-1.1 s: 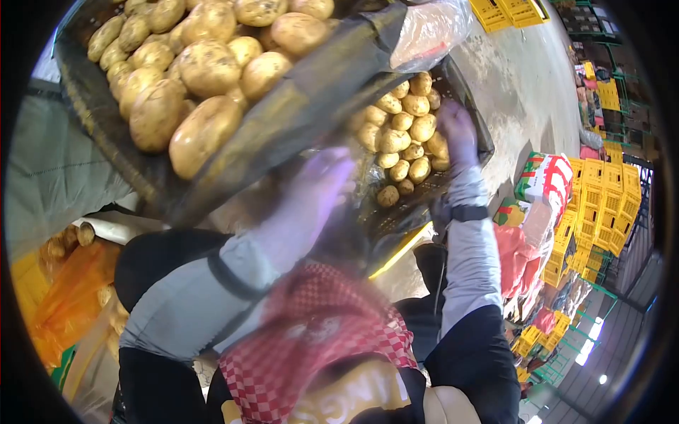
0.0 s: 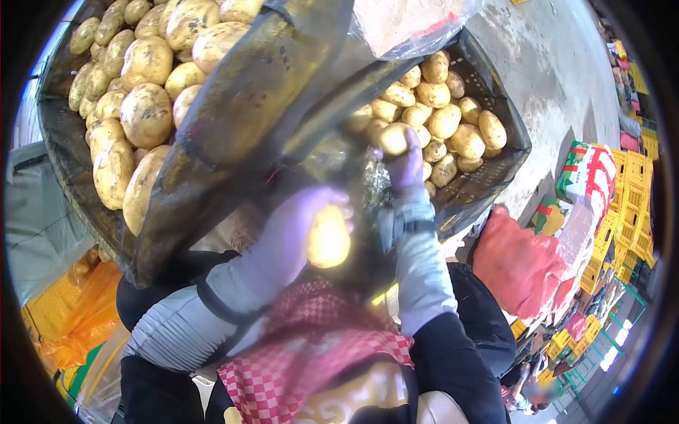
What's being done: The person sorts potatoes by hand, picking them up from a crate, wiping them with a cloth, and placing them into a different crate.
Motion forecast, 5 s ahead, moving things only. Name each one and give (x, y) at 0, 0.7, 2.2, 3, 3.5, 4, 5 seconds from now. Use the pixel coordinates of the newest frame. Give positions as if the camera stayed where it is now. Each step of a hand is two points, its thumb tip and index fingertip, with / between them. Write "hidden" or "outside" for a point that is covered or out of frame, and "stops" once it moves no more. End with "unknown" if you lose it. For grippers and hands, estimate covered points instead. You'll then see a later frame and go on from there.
oval yellow potato: (329, 236) (316, 297) hidden hidden hidden hidden hidden
round yellow potato: (394, 139) (370, 251) hidden hidden hidden hidden hidden
large oblong yellow potato: (445, 121) (445, 121) (445, 121) (438, 128) (357, 216) (157, 30) (242, 5)
left hand: (326, 200)/(343, 197) (338, 262)/(346, 225) (322, 236)/(338, 215) (339, 208)/(347, 190) (342, 212)/(329, 173) (302, 226)/(325, 209) (330, 225)/(348, 212)
right hand: (408, 130)/(394, 123) (385, 286)/(386, 205) (435, 169)/(434, 155) (452, 124)/(440, 117) (356, 243)/(360, 183) (97, 127)/(101, 26) (500, 109)/(502, 96)

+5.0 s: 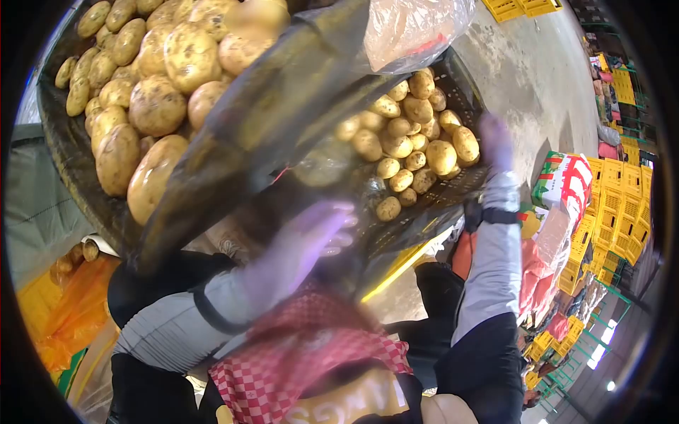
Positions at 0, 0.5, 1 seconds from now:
medium yellow potato: (441, 157) (439, 147) (417, 141)
left hand: (336, 216)/(349, 207) (341, 201)/(352, 199) (342, 212)/(351, 203)
right hand: (479, 121)/(482, 109) (435, 149)/(456, 137) (421, 132)/(433, 129)

